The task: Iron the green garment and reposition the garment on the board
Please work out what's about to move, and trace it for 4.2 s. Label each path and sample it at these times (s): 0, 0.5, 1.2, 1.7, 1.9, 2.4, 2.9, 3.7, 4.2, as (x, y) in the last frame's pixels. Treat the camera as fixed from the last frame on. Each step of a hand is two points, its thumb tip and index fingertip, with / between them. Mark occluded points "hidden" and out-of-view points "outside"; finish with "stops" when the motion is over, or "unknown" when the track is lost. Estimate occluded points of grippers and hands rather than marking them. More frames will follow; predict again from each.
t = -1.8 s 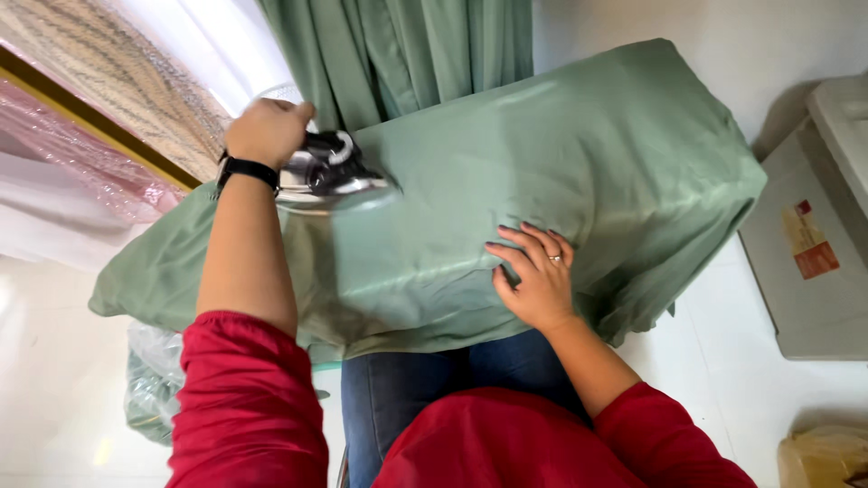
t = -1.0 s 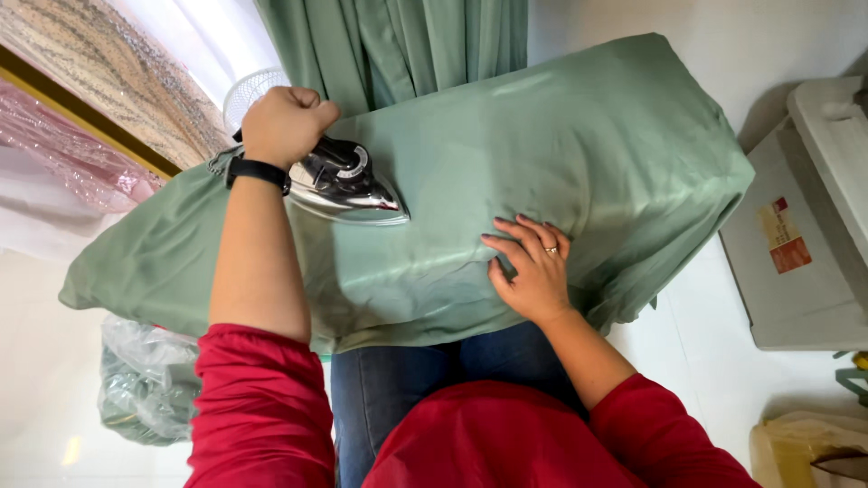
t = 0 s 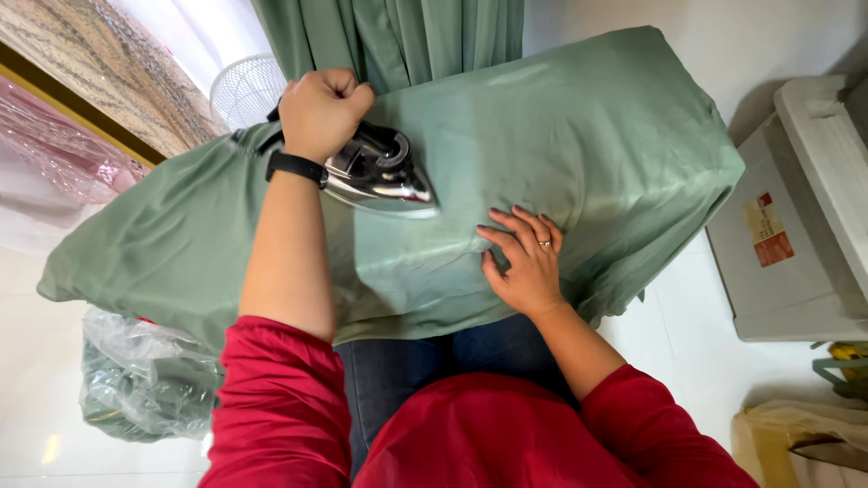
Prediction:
black and chrome iron: (366, 165) (383, 166) (256, 169) (273, 148) (356, 124) (435, 128) (238, 174) (383, 189) (463, 169)
left hand: (359, 92)/(338, 111) (381, 87)/(354, 100) (217, 102)/(222, 121) (219, 74)/(230, 112) (326, 38)/(329, 73) (434, 46)/(432, 75) (187, 98)/(189, 137) (383, 99)/(378, 141) (470, 86)/(471, 118)
right hand: (490, 249)/(481, 232) (492, 249)/(484, 232) (493, 250)/(483, 231) (491, 250)/(484, 233) (493, 251)/(486, 232) (492, 254)/(485, 231) (487, 256)/(486, 229) (563, 217)/(581, 192) (578, 216)/(576, 211)

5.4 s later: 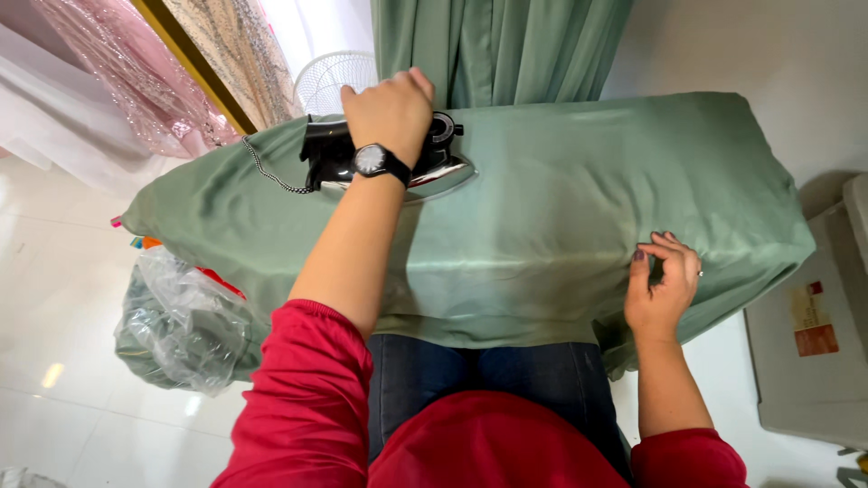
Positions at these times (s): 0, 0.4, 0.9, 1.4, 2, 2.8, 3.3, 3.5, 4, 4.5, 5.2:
black and chrome iron: (389, 156) (395, 153) (434, 158) (513, 184) (278, 218) (272, 222) (283, 235) (280, 230) (222, 258) (227, 267) (313, 231)
green satin garment: (495, 220) (495, 220) (495, 220) (495, 220) (483, 213) (546, 223) (542, 210) (540, 203) (490, 175) (515, 184) (550, 196)
left hand: (411, 71)/(404, 104) (426, 69)/(417, 101) (467, 83)/(452, 118) (588, 147)/(551, 163) (288, 143)/(282, 178) (233, 144)/(212, 206) (248, 157)/(220, 217) (239, 165)/(219, 223) (186, 211)/(178, 265) (189, 218)/(181, 273) (279, 150)/(249, 212)
right hand: (646, 253)/(644, 247) (647, 250)/(648, 245) (644, 253)/(641, 248) (667, 211)/(672, 199) (514, 99)/(523, 104) (772, 222)/(815, 234) unknown

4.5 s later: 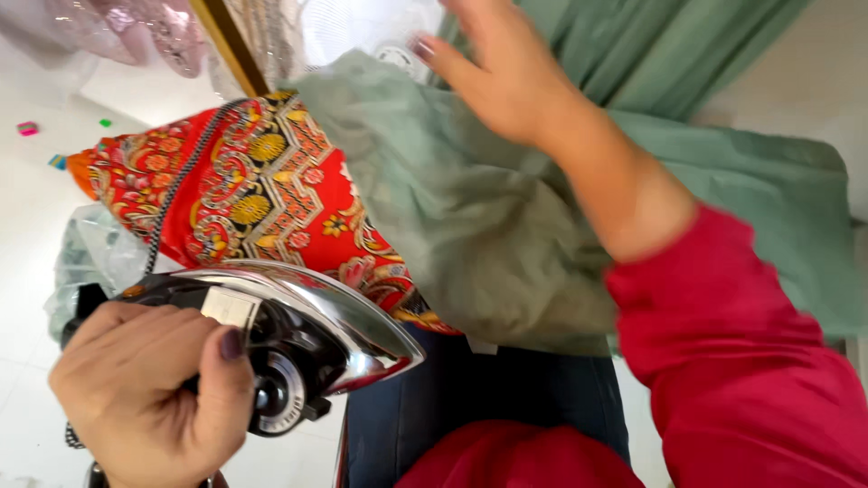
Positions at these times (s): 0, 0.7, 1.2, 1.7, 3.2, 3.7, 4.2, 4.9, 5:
black and chrome iron: (251, 346) (385, 310) (256, 201) (227, 193) (206, 182) stops
green satin garment: (600, 225) (645, 254) (747, 321) (756, 310) (847, 198) (675, 288) (636, 270) (659, 265) (665, 264)
left hand: (219, 324)/(201, 403) (383, 226)/(321, 318) (276, 111)/(255, 167) (293, 103)/(261, 98) unknown

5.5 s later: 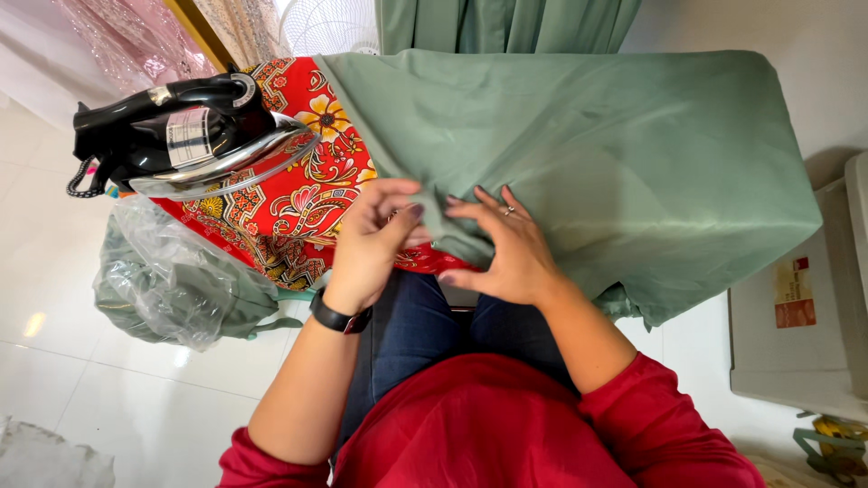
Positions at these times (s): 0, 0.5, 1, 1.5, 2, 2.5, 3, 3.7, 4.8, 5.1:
green satin garment: (583, 169) (588, 169) (584, 170) (582, 168) (583, 171) (582, 172) (581, 173) (577, 178) (571, 155) (553, 192)
left hand: (415, 209)/(414, 186) (418, 244)/(429, 224) (415, 220)/(415, 219) (402, 207)/(406, 208) (406, 210)/(398, 210) (392, 201)/(387, 207) (391, 158)/(416, 134) (379, 208)/(373, 212) (318, 4)/outside (312, 70)/(254, 42)
right hand: (442, 269)/(449, 212) (496, 200)/(514, 187) (440, 235)/(451, 235) (446, 250)/(462, 248) (440, 236)/(450, 237) (446, 255)/(458, 246) (447, 294)/(445, 290) (523, 248)/(503, 248) (606, 294)/(600, 264) (526, 329)/(521, 330)

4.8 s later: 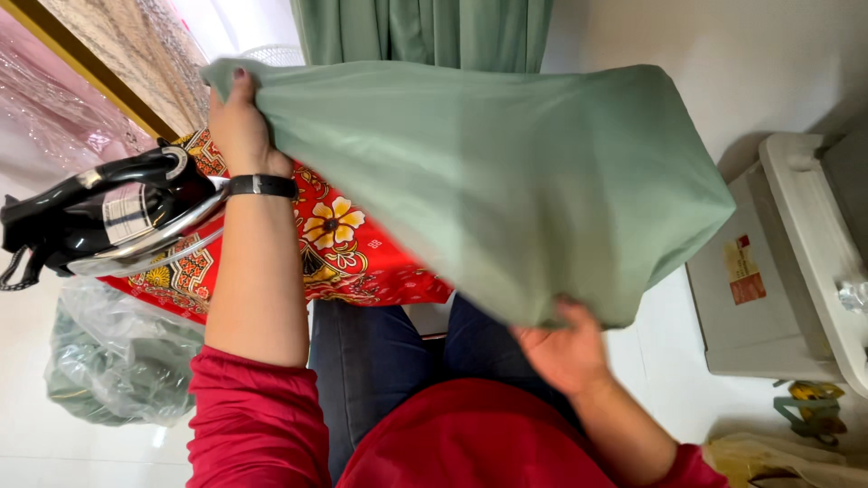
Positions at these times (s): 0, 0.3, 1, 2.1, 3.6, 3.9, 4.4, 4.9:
black and chrome iron: (125, 214) (125, 214) (150, 211) (337, 162) (412, 168) (424, 202) (437, 96) (399, 229)
green satin garment: (509, 176) (498, 214) (516, 195) stops
left hand: (243, 73)/(233, 65) (244, 133)/(184, 114) (107, 142)/(110, 191) (341, 106)/(333, 132) (424, 112)/(398, 147) (430, 142)/(417, 171) (459, 37)/(443, 66) (413, 173)/(387, 201)
right hand: (556, 303)/(547, 274) (493, 348)/(489, 349) (504, 210)/(504, 179) (511, 215)/(523, 169) (545, 149)/(567, 121) (550, 146)/(569, 114) (552, 145)/(574, 117) (539, 156)/(567, 126)

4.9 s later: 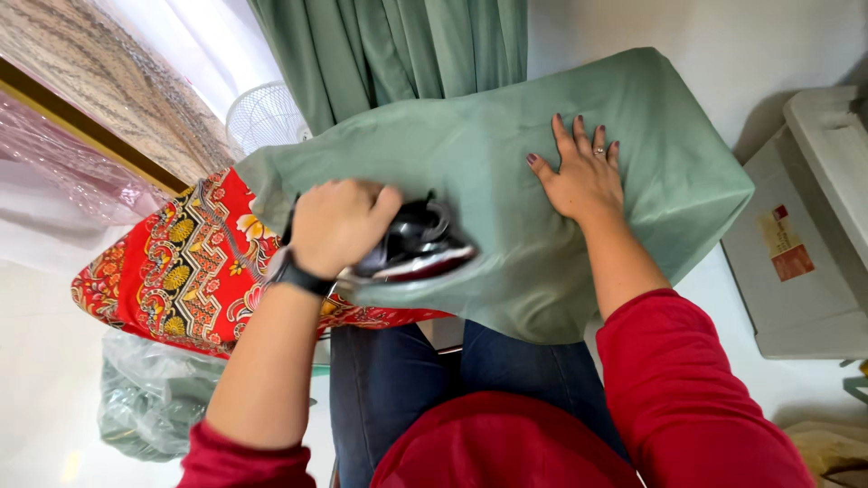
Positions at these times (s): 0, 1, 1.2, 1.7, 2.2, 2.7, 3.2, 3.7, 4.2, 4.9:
black and chrome iron: (393, 247) (358, 148) (413, 126) (470, 138) (288, 165) (339, 242) (385, 148) (396, 166) (326, 273) (252, 215)
left hand: (396, 191)/(377, 221) (344, 85)/(342, 117) (414, 63)/(404, 91) (480, 78)/(471, 106) (265, 112)/(268, 151) (328, 183)/(307, 212) (383, 87)/(371, 126) (407, 112)/(387, 140) (316, 210)/(311, 243) (217, 157)/(224, 175)
right hand: (530, 153)/(557, 118) (542, 141)/(571, 102) (548, 138)/(577, 96) (580, 127)/(613, 93) (542, 146)/(579, 110) (541, 143)/(571, 112) (542, 142)/(570, 111) (539, 145)/(567, 111) (426, 224)/(427, 180) (421, 230)/(428, 188)

